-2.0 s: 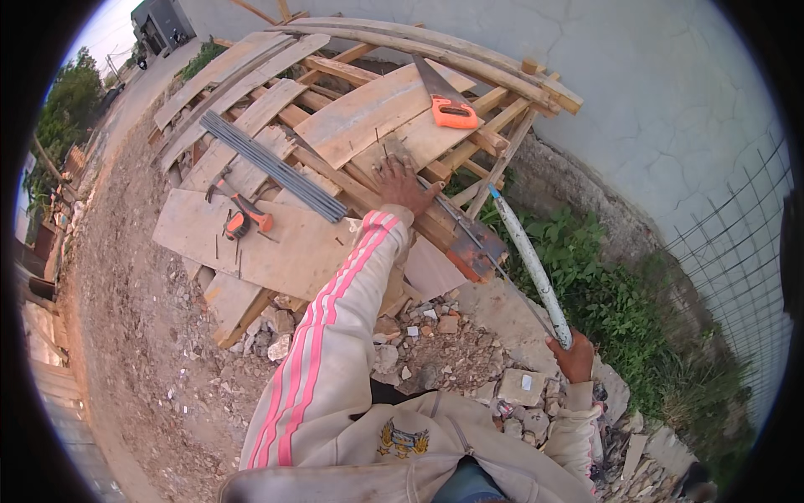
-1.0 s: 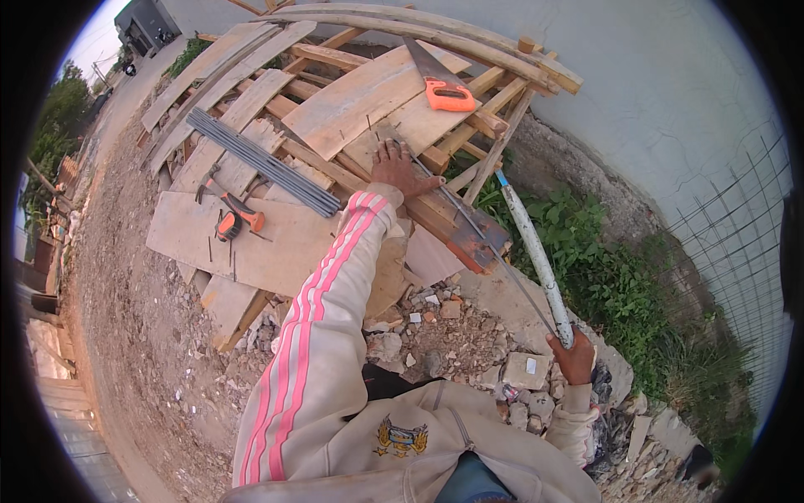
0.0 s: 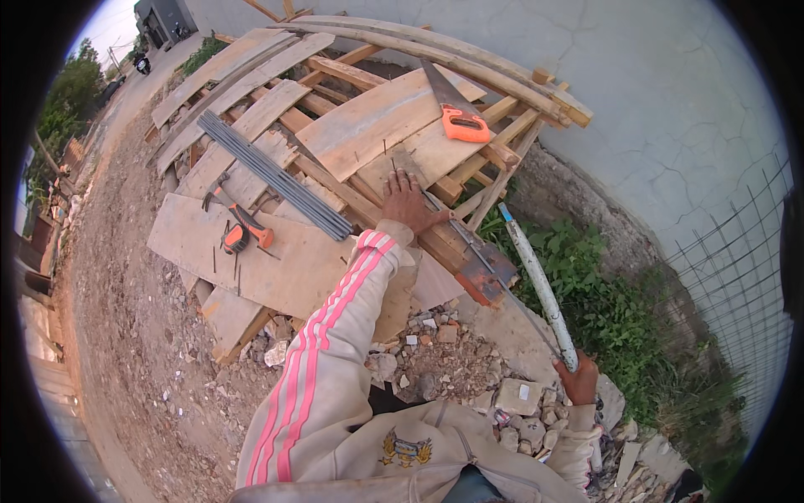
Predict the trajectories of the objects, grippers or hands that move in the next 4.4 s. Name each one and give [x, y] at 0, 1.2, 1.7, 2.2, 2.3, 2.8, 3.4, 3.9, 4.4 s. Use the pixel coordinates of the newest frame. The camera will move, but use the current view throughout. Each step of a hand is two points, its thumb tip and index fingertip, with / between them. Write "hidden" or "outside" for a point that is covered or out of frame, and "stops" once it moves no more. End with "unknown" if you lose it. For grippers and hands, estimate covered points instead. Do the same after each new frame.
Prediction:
white pipe rebar bender with blue tip: [541, 283] [547, 279] [633, 290] [579, 327] [581, 323] [584, 281] [581, 289] [583, 298] [580, 290]
thin steel rebar rod: [500, 280] [501, 277] [502, 296] [505, 301] [503, 299] stops
right hand: [555, 363]/[570, 360] [558, 363]/[570, 357] [626, 370]/[635, 359] [611, 353]/[618, 338] [612, 344]/[620, 330] [621, 274]/[618, 257] [622, 283]/[620, 266] [621, 290]/[623, 281] [620, 283]/[617, 266]

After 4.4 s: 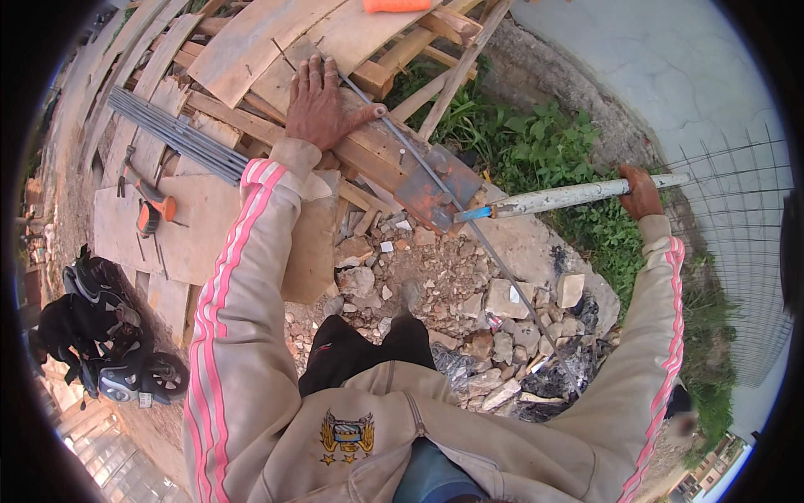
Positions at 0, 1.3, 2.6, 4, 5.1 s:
white pipe rebar bender with blue tip: [573, 195] [582, 198] [584, 241] [588, 246] [589, 288]
thin steel rebar rod: [464, 214] [456, 200] [454, 176] [469, 191] [466, 211]
left hand: [379, 110]/[326, 57] [335, 30]/[323, 33] [359, 43]/[368, 34] [387, 38]/[367, 22] [389, 45]/[374, 16]
right hand: [623, 192]/[621, 171] [645, 197]/[647, 180] [561, 323]/[563, 321] [551, 301]/[557, 313] [618, 333]/[631, 327]

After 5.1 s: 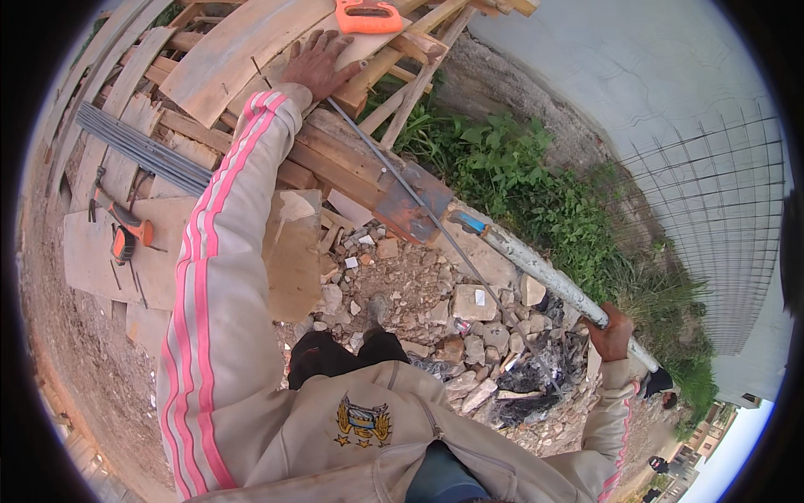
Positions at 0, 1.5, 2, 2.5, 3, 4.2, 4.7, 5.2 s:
white pipe rebar bender with blue tip: [555, 282] [539, 229] [547, 223] [534, 220] [537, 226] [521, 324] [504, 347] [506, 354]
thin steel rebar rod: [435, 221] [429, 228] [433, 222] [431, 230] hidden [459, 228] stops
left hand: [360, 65]/[345, 36] [354, 52]/[336, 38] [343, 60]/[335, 35] [339, 61]/[335, 36] unknown
right hand: [588, 319]/[600, 312] [592, 222]/[594, 210] [597, 222]/[600, 211] [582, 211]/[586, 198] [574, 209]/[584, 206] [527, 364]/[540, 359] [492, 393]/[511, 391] [495, 390]/[510, 390]

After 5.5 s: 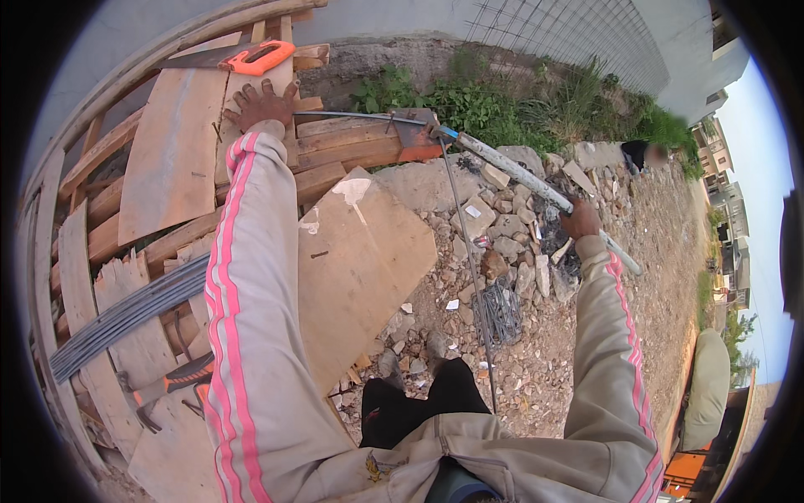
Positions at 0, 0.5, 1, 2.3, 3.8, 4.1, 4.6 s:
white pipe rebar bender with blue tip: [541, 187] [539, 205] [526, 211] [509, 194] [473, 113] [452, 103] [446, 109]
thin steel rebar rod: [442, 143] [437, 142] [423, 146] [419, 140] [416, 119] [406, 129] [402, 125]
left hand: [294, 85]/[262, 80] [294, 83]/[262, 76] [287, 85]/[255, 78] [288, 88]/[258, 82] [355, 253]/[346, 263] [390, 274]/[386, 291] [379, 270]/[374, 284]
right hand: [562, 213]/[568, 204] [555, 234]/[567, 231] [550, 248]/[561, 241] [540, 250]/[551, 243] [527, 173]/[531, 175] [517, 146]/[520, 147] [515, 153]/[520, 154]

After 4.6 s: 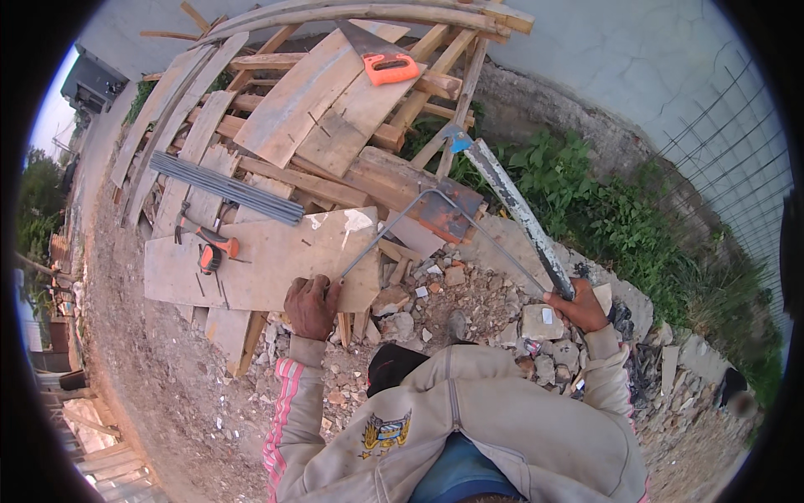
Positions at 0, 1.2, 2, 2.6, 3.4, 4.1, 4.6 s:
white pipe rebar bender with blue tip: [518, 209] [522, 221] [579, 230] [569, 207] [575, 205] [566, 215] [558, 217]
left hand: [339, 283]/[327, 288] [417, 199]/[412, 192] [421, 205]/[415, 201] [422, 205]/[412, 199] [403, 221]/[404, 206] [338, 272]/[330, 245] [336, 272]/[328, 249]
right hand: [546, 298]/[555, 304] [549, 298]/[557, 294] [616, 240]/[618, 225] [604, 197]/[603, 186] [609, 198]/[610, 188] [608, 202]/[608, 193] [595, 208]/[595, 196]

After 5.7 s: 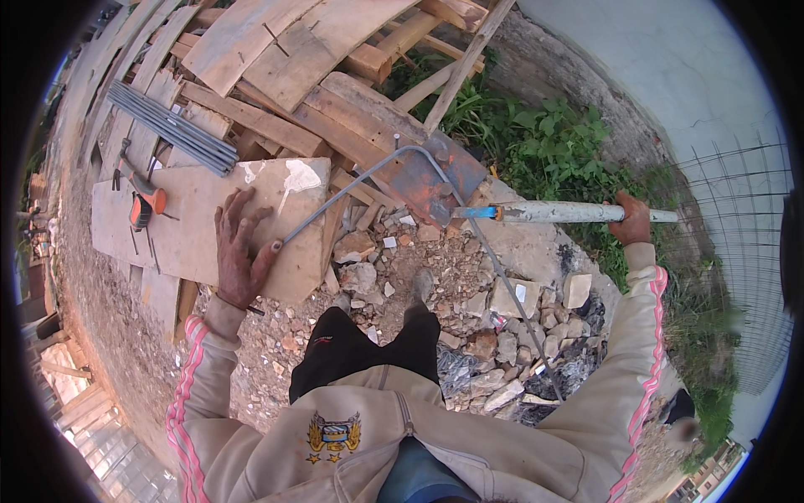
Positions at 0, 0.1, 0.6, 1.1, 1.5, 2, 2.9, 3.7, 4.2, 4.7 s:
white pipe rebar bender with blue tip: [568, 213] [570, 214] [569, 268] [562, 305] [566, 289] [548, 297] [516, 365] [532, 321] [523, 373] [490, 385]
thin steel rebar rod: [435, 163] [437, 164] [439, 160] [418, 177] [428, 179] [438, 164] [427, 182] [413, 181] [415, 187] [406, 196]
left hand: [279, 243]/[269, 211] [278, 241]/[270, 211] [281, 237]/[276, 210] [295, 231]/[298, 210] [297, 236]/[303, 218] [292, 229]/[301, 213] [301, 239]/[303, 215] [321, 299]/[312, 225] [324, 297]/[318, 228] [318, 322]/[338, 264]
right hand: [607, 206]/[621, 207] [609, 215]/[620, 213] [590, 304]/[604, 299] [559, 350]/[577, 349] [565, 351]/[585, 335] [549, 374]/[575, 362] [501, 423]/[516, 428] [517, 420]/[531, 416] [502, 439]/[519, 438] [466, 432]/[485, 435]

